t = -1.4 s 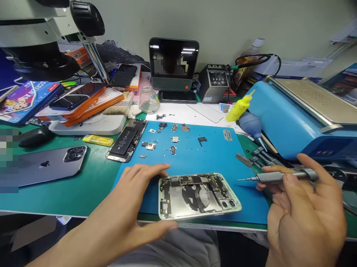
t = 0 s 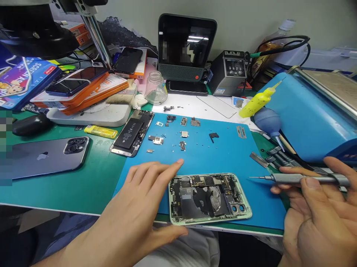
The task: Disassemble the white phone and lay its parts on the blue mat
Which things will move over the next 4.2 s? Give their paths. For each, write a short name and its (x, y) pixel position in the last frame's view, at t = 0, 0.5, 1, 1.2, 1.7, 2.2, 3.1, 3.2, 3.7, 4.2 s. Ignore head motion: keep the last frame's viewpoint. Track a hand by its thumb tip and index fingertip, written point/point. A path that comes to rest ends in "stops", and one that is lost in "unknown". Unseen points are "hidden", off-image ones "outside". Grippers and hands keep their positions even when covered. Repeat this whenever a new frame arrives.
opened white phone chassis: (209, 198) (208, 197) (226, 212) (219, 166) (210, 162) (212, 162) (221, 160) (221, 160) (217, 163) (210, 156)
silver precision screwdriver: (298, 179) (303, 182) (321, 186) outside (240, 189) (232, 191) (216, 178) (215, 180) (218, 184) (238, 187)
left hand: (182, 222)/(185, 161) (186, 218)/(201, 171) (199, 184)/(198, 191) (199, 180)/(196, 172) (188, 179)/(187, 177) (188, 180)/(187, 181) (185, 184)/(194, 177) (185, 184)/(193, 176) (187, 186)/(191, 160) (187, 190)/(198, 189)
right hand: (291, 176)/(328, 155) (313, 175)/(334, 159) (333, 181)/outside outside (229, 187)/(267, 168) (219, 187)/(257, 168) (217, 177)/(237, 155) (222, 177)/(240, 153) (225, 185)/(258, 161) (226, 182)/(288, 161)

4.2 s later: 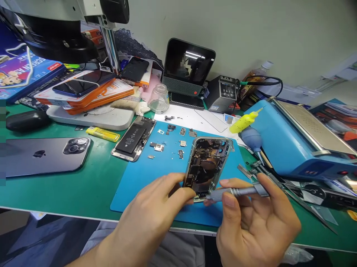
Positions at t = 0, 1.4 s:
silver precision screwdriver: (230, 194) (208, 185)
left hand: (185, 195)/(195, 195) (185, 196)/(190, 205)
right hand: (219, 189)/(266, 174) (201, 189)/(212, 166)

